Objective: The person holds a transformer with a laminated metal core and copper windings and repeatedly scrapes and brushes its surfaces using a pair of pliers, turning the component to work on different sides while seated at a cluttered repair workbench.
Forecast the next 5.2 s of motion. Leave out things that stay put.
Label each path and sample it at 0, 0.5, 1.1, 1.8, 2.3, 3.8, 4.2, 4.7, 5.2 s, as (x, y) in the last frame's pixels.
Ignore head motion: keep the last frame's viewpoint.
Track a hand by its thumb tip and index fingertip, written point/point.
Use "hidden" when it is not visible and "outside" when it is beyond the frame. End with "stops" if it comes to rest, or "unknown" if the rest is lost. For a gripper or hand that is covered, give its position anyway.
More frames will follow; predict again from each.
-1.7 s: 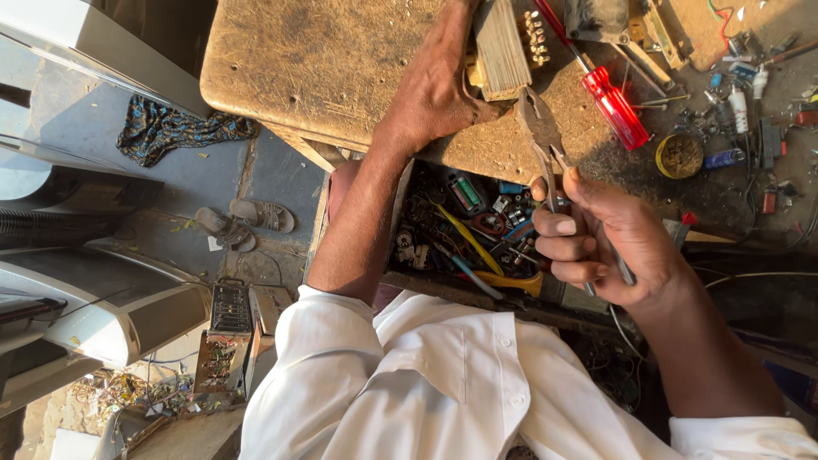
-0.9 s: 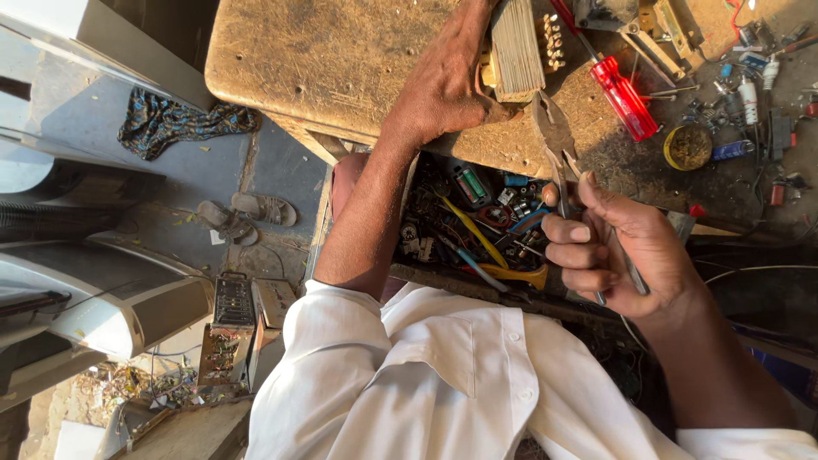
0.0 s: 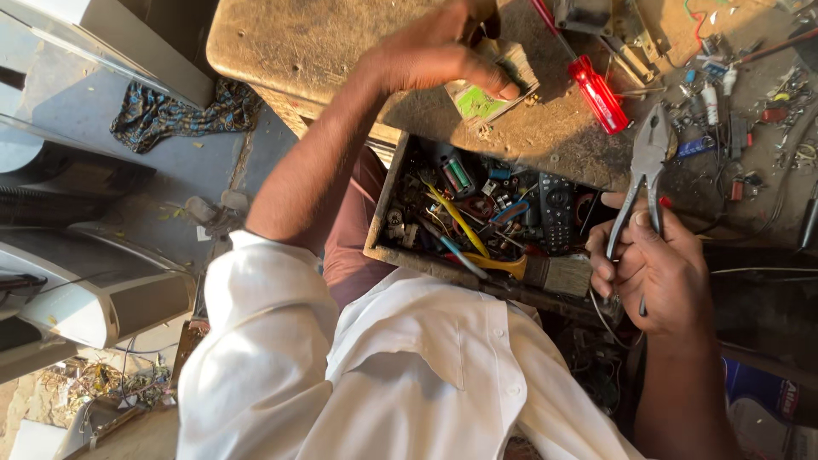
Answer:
laminated transformer with green label: (492, 82) (494, 91) (511, 87) (538, 66) (553, 76) (550, 67) (544, 67) stops
metal pliers: (645, 172) (613, 177) (587, 158) (587, 145) (606, 163) (623, 159) (586, 167) (591, 165) (601, 158)
left hand: (508, 101)/(494, 33) (526, 97)/(489, 68) (520, 138)/(506, 49) (530, 97)/(547, 40) (527, 98)/(568, 45) (536, 100)/(557, 33) (534, 100)/(555, 34) (534, 98)/(550, 28) (531, 101)/(548, 43)
right hand: (639, 218)/(611, 201) (608, 220)/(593, 194) (566, 214)/(584, 170) (591, 191)/(614, 141) (598, 205)/(627, 162) (601, 195)/(636, 152) (592, 203)/(616, 160) (582, 203)/(609, 160) (587, 196)/(620, 156)

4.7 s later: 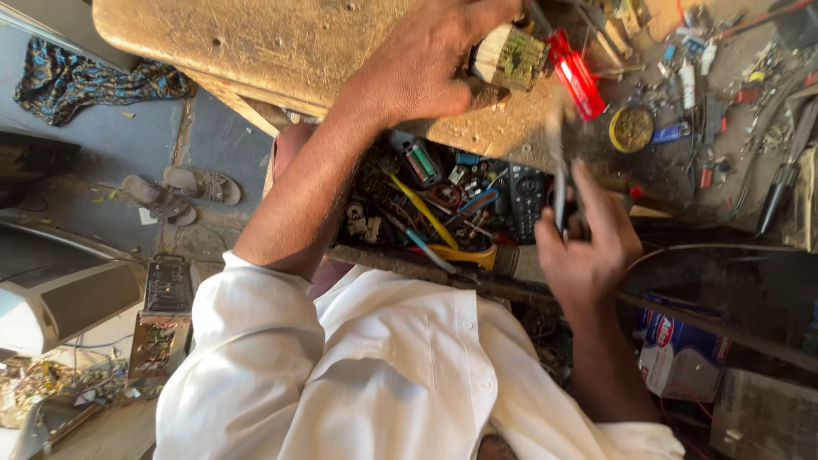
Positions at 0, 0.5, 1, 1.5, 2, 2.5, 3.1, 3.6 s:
laminated transformer with green label: (507, 57) (504, 57) (481, 46) (448, 27) (435, 41) (428, 43) (422, 48) (423, 50)
metal pliers: (561, 172) (571, 170) (538, 151) (538, 125) (506, 127) (504, 125) (564, 139) (504, 147)
left hand: (498, 95)/(517, 10) (494, 98)/(515, 29) (474, 86)/(485, 13) (452, 66)/outside (440, 86)/(449, 19) (431, 89)/(443, 17) (424, 91)/(434, 23) (406, 15)/outside
right hand: (550, 214)/(581, 170) (554, 209)/(592, 169) (539, 197)/(565, 150) (526, 177)/(553, 127) (508, 182)/(532, 129) (503, 188)/(529, 139) (530, 204)/(551, 150) (519, 194)/(500, 181)

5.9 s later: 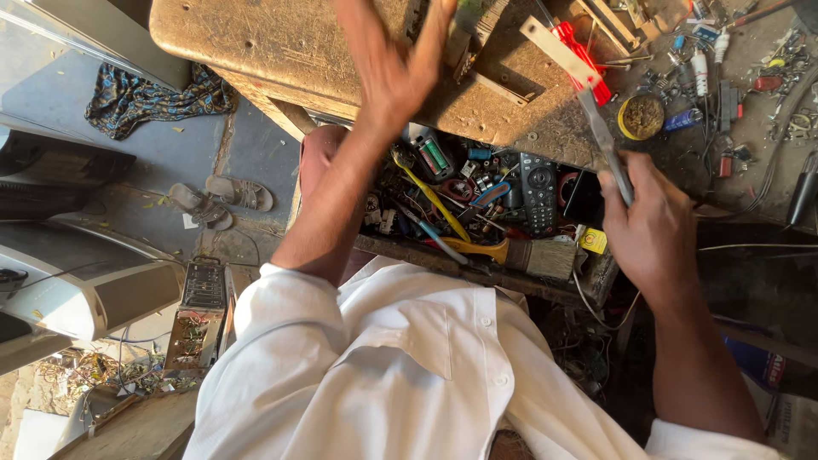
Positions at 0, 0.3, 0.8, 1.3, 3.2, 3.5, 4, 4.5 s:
laminated transformer with green label: (470, 28) (459, 15) (459, 15) (459, 15) (468, 17) (467, 18) (466, 17) (478, 51)
metal pliers: (602, 138) (602, 117) (592, 130) hidden (540, 101) (540, 101) (553, 109) (582, 129)
thin metal lamination strip: (560, 52) (546, 36) (519, 25) (519, 25) hidden hidden hidden hidden
thin metal lamination strip: (500, 88) (501, 86) (519, 76) (512, 55) hidden hidden hidden hidden
left hand: (444, 19)/outside (481, 111)/(500, 73) (505, 90)/(524, 62) (490, 83)/(502, 44) (477, 86)/outside (475, 85)/outside (479, 84)/outside (478, 99)/(453, 8)
right hand: (605, 176)/(619, 166) (601, 148)/(615, 147) (598, 162)/(621, 141) (546, 118)/(590, 89) unknown

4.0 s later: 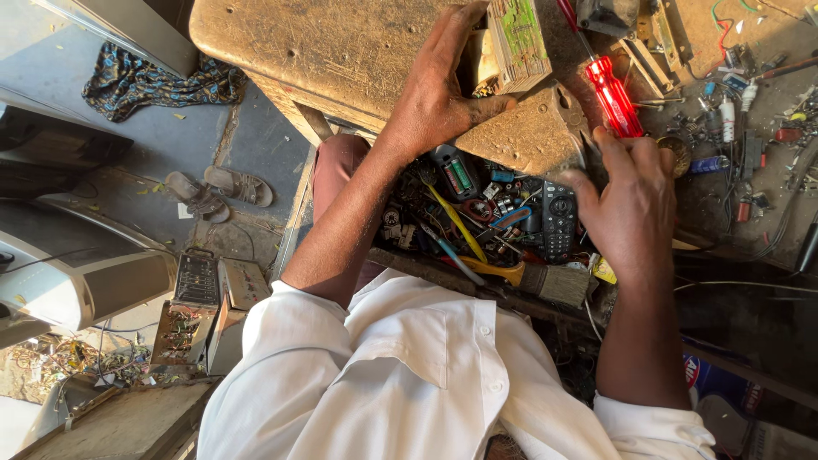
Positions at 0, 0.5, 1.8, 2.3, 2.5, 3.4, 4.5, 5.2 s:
laminated transformer with green label: (511, 46) (523, 81) (526, 90) (527, 89) (525, 85) (507, 44) (513, 62) (530, 92)
metal pliers: (583, 141) (614, 164) (615, 198) (552, 181) (593, 175) (571, 163) (555, 204) (555, 197)
left hand: (513, 109)/(487, 0) (512, 124)/(504, 38) (506, 127)/(511, 46) (502, 126)/(508, 45) (499, 123)/(503, 41) (508, 102)/outside (517, 68)/(514, 34) (550, 65)/(534, 48)
right hand: (567, 179)/(604, 132) (612, 194)/(610, 164) (566, 216)/(572, 200) (551, 226)/(556, 206) (568, 228)/(575, 193) (563, 215)/(557, 182) (543, 251)/(541, 219) (542, 259)/(576, 212)

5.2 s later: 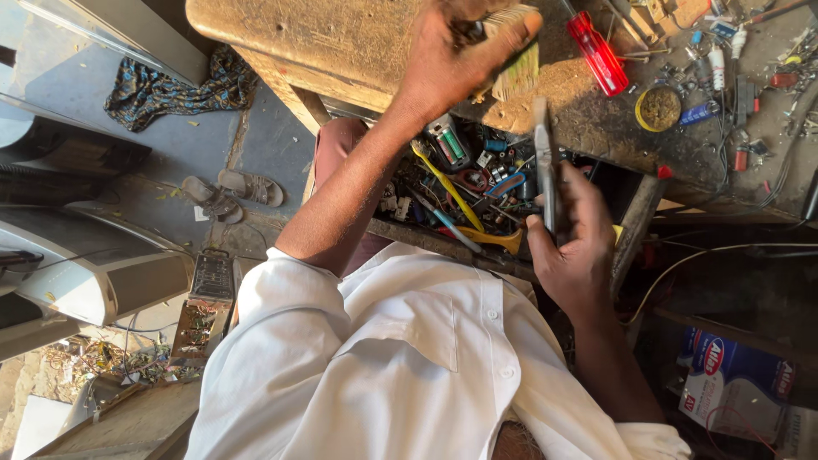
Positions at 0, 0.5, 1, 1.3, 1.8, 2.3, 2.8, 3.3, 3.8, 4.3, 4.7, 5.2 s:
laminated transformer with green label: (511, 54) (535, 66) (535, 78) (533, 72) (531, 62) (523, 55) (525, 57) (515, 48) (521, 58) (512, 53) (513, 53) (517, 58)
metal pliers: (546, 160) (594, 211) (637, 310) (662, 326) (546, 166) (646, 279) (539, 154) (613, 228) (581, 211) (556, 193) (582, 216) (650, 320)
left hand: (529, 25)/(514, 12) (557, 50)/(534, 32) (552, 44)/(491, 71) (549, 41)/(500, 65) (541, 23)/(528, 25) (537, 13)/(524, 19) (537, 14)/(538, 0) (526, 10)/(515, 21) (512, 8)/(519, 13) (503, 10)/(504, 11) (504, 10)/(510, 14) (504, 0)/(502, 24)
right hand: (537, 224)/(567, 173) (563, 225)/(600, 213) (564, 229)/(593, 226) (568, 221)/(593, 227) (538, 202)/(565, 201) (556, 207)/(574, 216) (531, 187)/(559, 199) (554, 195)/(575, 213) (542, 200)/(572, 209) (534, 202)/(561, 212) (544, 203)/(570, 212) (585, 224)/(603, 243)

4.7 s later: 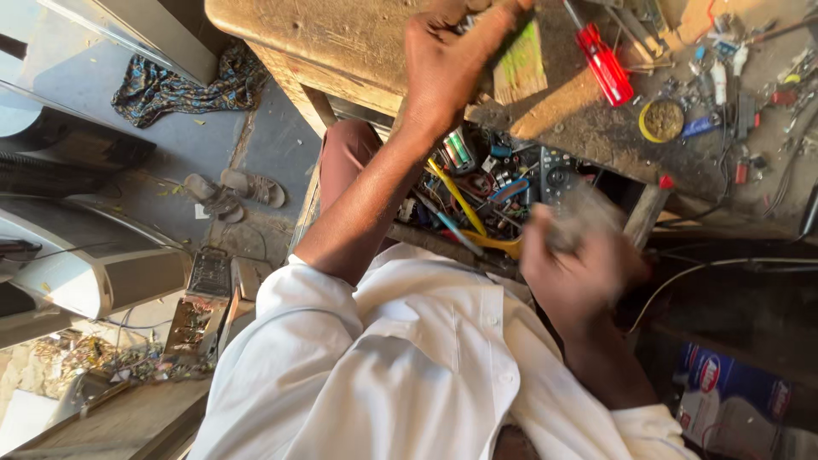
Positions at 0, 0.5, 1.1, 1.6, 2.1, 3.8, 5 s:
laminated transformer with green label: (516, 56) (520, 61) (501, 52) (499, 64) (505, 77) (411, 27) (472, 110)
metal pliers: (582, 217) (648, 321) (538, 196) (527, 197) (525, 179) (573, 194) (597, 145)
left hand: (508, 13)/(514, 18) (509, 4)/(507, 27) (478, 0)/(497, 20) (461, 4)/(483, 12) (466, 20)/(490, 21) outside (417, 62)/(507, 61)
right hand: (544, 204)/(569, 213) (585, 225)/(602, 244) (542, 223)/(524, 201) (524, 234)/(507, 219) (521, 220)/(505, 202) (559, 234)/(546, 224) (520, 189)/(554, 160)

